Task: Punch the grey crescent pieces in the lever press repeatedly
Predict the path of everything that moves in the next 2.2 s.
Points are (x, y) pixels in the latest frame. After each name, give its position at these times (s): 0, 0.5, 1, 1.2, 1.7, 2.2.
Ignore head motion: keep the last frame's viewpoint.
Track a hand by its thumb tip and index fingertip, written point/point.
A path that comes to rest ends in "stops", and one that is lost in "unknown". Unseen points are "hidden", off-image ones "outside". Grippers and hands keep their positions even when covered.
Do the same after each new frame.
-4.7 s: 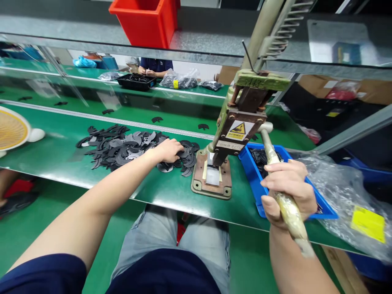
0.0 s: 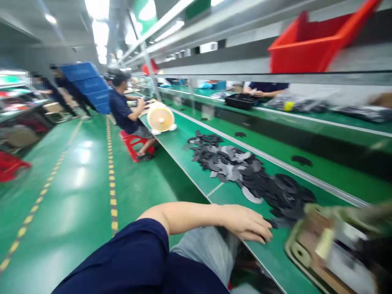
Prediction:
grey crescent piece: hidden (264, 224) (270, 222) (296, 234) (327, 236) (324, 236)
left hand: (260, 240)/(263, 242) (270, 235)/(270, 216) (284, 221)/(270, 223) (317, 234)/(301, 231) (336, 245)/(328, 237) (340, 242)/(320, 235)

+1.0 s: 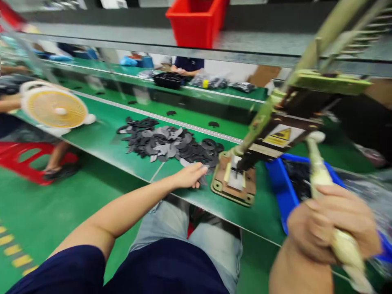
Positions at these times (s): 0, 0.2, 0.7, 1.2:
taped press lever handle: (330, 208) (338, 211) (337, 213) (339, 210)
grey crescent piece: (203, 174) (217, 174) (231, 167) (231, 168)
left hand: (210, 169)/(203, 175) (226, 168)/(220, 171) (235, 170)/(232, 168) (237, 167)/(229, 168)
right hand: (332, 208)/(321, 200) (322, 217)/(319, 224) stops

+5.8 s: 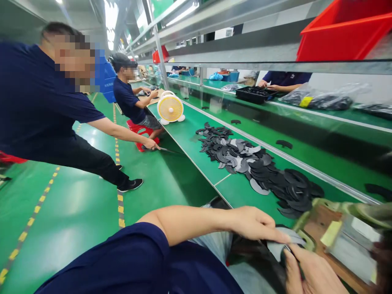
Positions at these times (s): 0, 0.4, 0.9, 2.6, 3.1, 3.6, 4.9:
black strip with grey crescent fins: (285, 246) (279, 237) (279, 239) (322, 260) (366, 290) outside hidden
left hand: (299, 252)/(264, 237) (287, 251)/(278, 240) (271, 220)/(271, 225) (305, 247)/(298, 255) (289, 238)/(290, 243) (285, 229)/(266, 229) (283, 248)/(263, 243)
right hand: (285, 255)/(285, 248) (293, 256)/(291, 247) (303, 255)/(298, 251) unknown

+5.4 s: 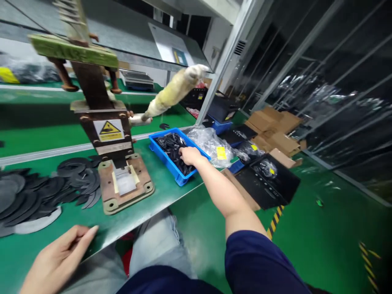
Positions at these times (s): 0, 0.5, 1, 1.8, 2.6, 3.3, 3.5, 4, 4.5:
taped press lever handle: (170, 95) (170, 95) (170, 95) (170, 95) (170, 95) (169, 129) (168, 138) (167, 158) (167, 160)
black plastic strip for crescent fins: hidden hidden (171, 167) (130, 214) (107, 177) (123, 170) stops
left hand: (99, 231)/(90, 241) (97, 232)/(90, 240) (101, 227)/(97, 236) (125, 224)/(128, 212) (106, 179)/(104, 178) (117, 172)/(123, 171) (115, 171)/(119, 171) (83, 160)/(85, 151) (79, 168)/(89, 156)
right hand: (178, 159)/(181, 154) (180, 153)/(182, 151) (172, 168)/(171, 165) (138, 209)/(135, 205) (162, 154)/(168, 132) unknown

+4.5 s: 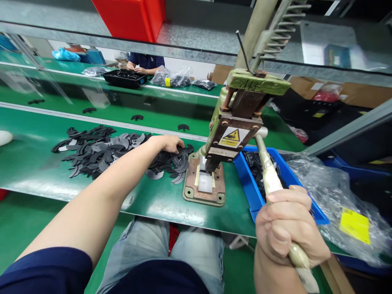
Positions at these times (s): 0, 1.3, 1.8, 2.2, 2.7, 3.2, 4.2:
grey crescent piece: hidden hidden hidden (176, 144) (199, 166) (201, 170) hidden
left hand: (178, 154)/(185, 148) (200, 171)/(193, 167) (203, 166)/(193, 165) (180, 142)/(170, 145) (205, 163)/(196, 164) (207, 168)/(200, 168) (180, 167)/(175, 162)

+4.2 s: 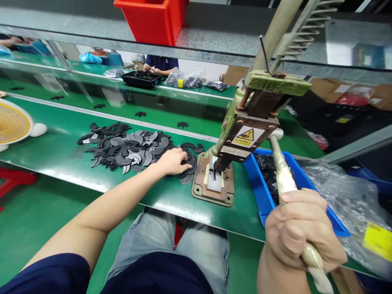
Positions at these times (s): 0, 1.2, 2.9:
grey crescent piece: hidden (192, 163) (208, 165)
left hand: (190, 165)/(186, 160) (191, 171)/(193, 163) (213, 169)/(205, 167)

